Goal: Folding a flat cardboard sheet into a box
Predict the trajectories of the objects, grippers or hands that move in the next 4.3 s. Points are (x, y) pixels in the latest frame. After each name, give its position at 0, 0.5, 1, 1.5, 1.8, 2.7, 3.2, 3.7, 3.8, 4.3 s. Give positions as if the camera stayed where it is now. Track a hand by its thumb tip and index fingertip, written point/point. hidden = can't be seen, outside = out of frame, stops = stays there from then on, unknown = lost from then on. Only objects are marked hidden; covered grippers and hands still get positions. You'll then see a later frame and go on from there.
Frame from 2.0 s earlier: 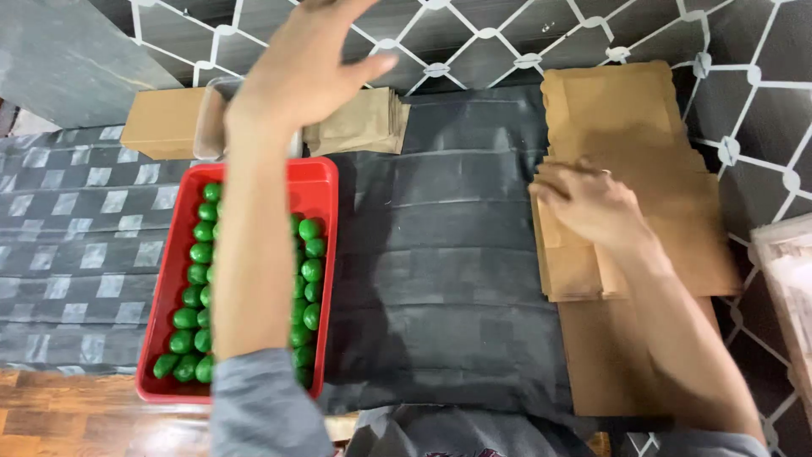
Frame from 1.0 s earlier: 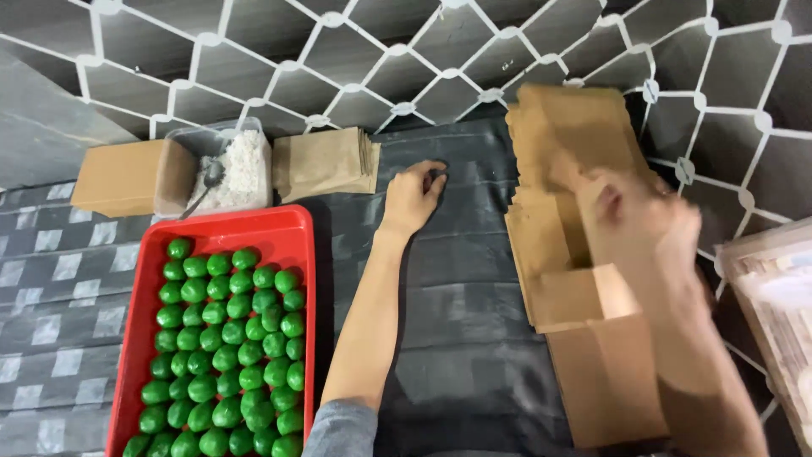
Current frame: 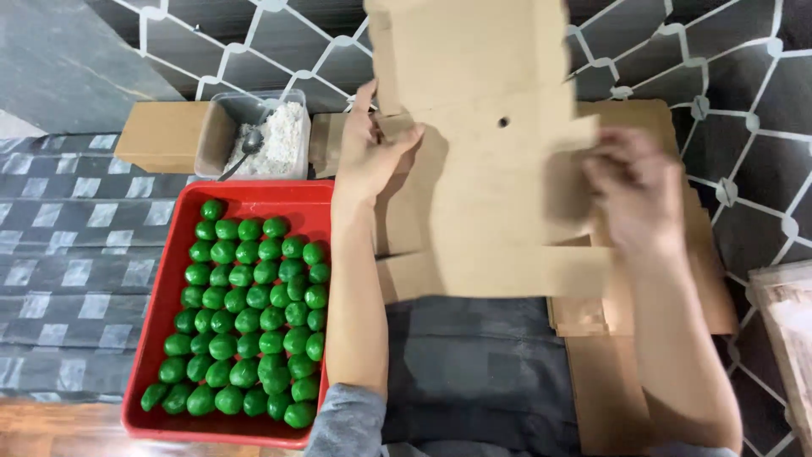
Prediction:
flat die-cut cardboard box sheet: (480, 152) (464, 169) (460, 163) stops
left hand: (422, 132)/(394, 81) (407, 132)/(400, 97) (494, 181)/(480, 149) (497, 176)/(478, 152) (482, 164)/(477, 152) (493, 174)/(481, 159) stops
right hand: (585, 160)/(600, 130) (521, 157)/(522, 152) (519, 166)/(535, 117) (527, 246)/(525, 206) (491, 269)/(479, 253) (477, 291)/(497, 257) (482, 285)/(501, 250) (477, 295)/(495, 253) (474, 275)/(494, 235) (469, 272)/(492, 234)

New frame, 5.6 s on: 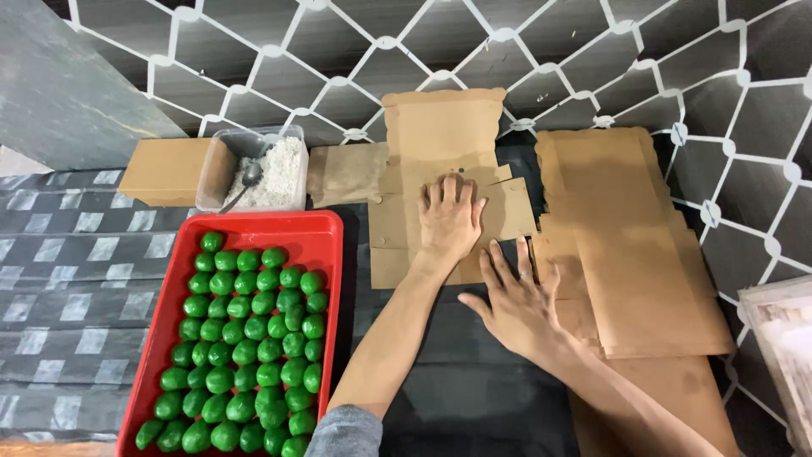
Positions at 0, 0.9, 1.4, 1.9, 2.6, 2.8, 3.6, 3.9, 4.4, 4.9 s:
right hand: (461, 296)/(484, 255) (457, 291)/(479, 251) (460, 299)/(483, 259) (460, 301)/(484, 260) (465, 315)/(490, 271) (456, 307)/(484, 266) (456, 301)/(478, 259) (460, 299)/(481, 259) (458, 301)/(480, 259) (459, 322)/(480, 273)

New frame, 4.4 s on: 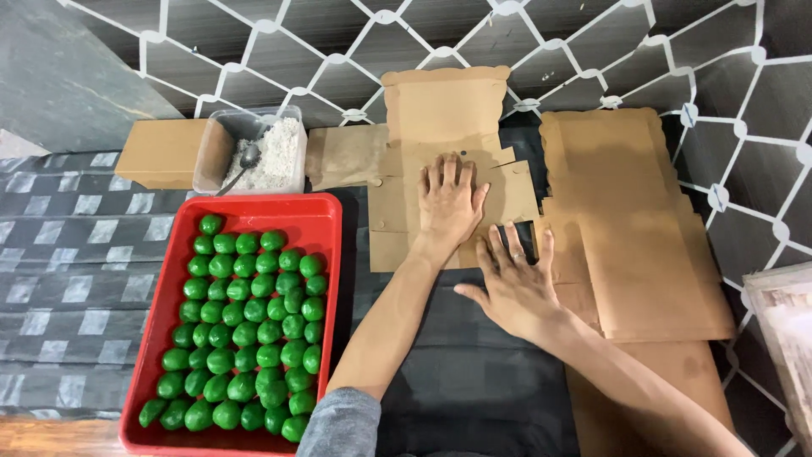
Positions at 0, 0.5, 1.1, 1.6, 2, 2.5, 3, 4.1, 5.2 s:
right hand: (456, 285)/(480, 243) (457, 306)/(479, 257) (460, 296)/(482, 250) (461, 284)/(480, 237) (462, 283)/(481, 239) (460, 281)/(481, 235) (463, 290)/(487, 243) (453, 293)/(484, 247) (457, 305)/(485, 256)

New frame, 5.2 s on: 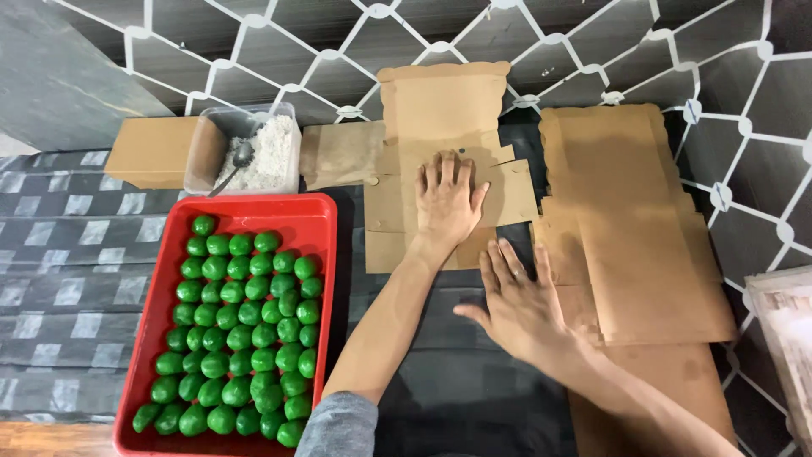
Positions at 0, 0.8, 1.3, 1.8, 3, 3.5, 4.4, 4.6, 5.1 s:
left hand: (487, 187)/(469, 163) (484, 187)/(467, 164) (485, 187)/(467, 164) (483, 184)/(468, 164) (422, 277)/(434, 260) (414, 230)/(405, 226) (406, 241)/(410, 230) stops
right hand: (455, 307)/(483, 257) (454, 297)/(479, 249) (465, 322)/(481, 265) (473, 252)/(469, 242) (474, 267)/(459, 260) (463, 265)/(431, 255) (447, 274)/(438, 263) (437, 289)/(411, 272) (435, 281)/(428, 280)

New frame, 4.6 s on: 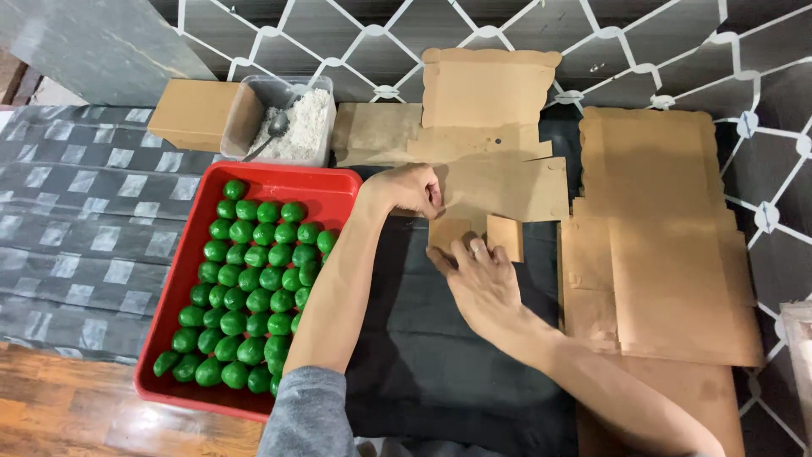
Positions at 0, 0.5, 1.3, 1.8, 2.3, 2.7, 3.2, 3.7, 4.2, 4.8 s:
right hand: (457, 274)/(432, 254) (456, 265)/(448, 264) (453, 262)/(441, 247) (453, 265)/(444, 249) (448, 282)/(438, 263) (449, 285)/(440, 265) (447, 273)/(436, 248) (448, 271)/(433, 240) (447, 291)/(434, 257) (447, 277)/(441, 259)

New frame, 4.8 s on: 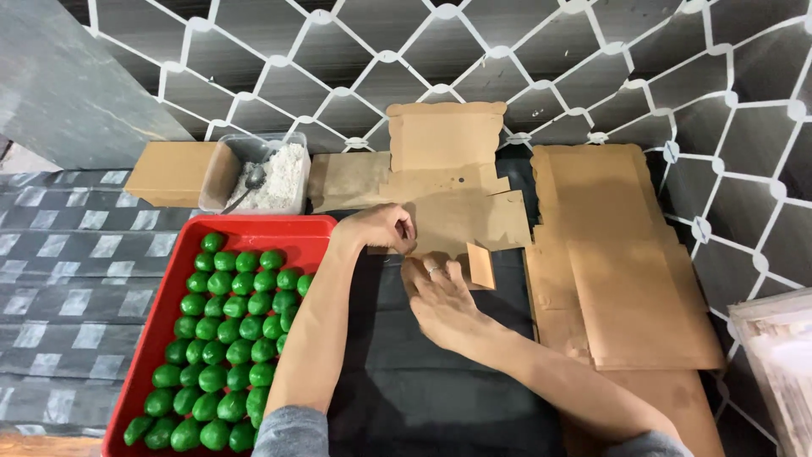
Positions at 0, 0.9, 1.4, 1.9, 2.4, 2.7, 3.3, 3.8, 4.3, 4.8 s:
left hand: (411, 257)/(413, 243) (410, 259)/(410, 243) (409, 257)/(410, 243) (407, 257)/(410, 241) (408, 259)/(408, 241) (409, 257)/(410, 241) (408, 258)/(409, 240) (414, 251)/(410, 240) (418, 225)/(407, 240) (417, 228)/(405, 239)
right hand: (425, 309)/(418, 292) (427, 318)/(416, 298) (423, 319)/(415, 304) (420, 301)/(415, 291) (431, 322)/(419, 310) (432, 305)/(420, 288) (435, 314)/(425, 310) (431, 298)/(408, 270) (426, 316)/(412, 300) (431, 301)/(409, 273)

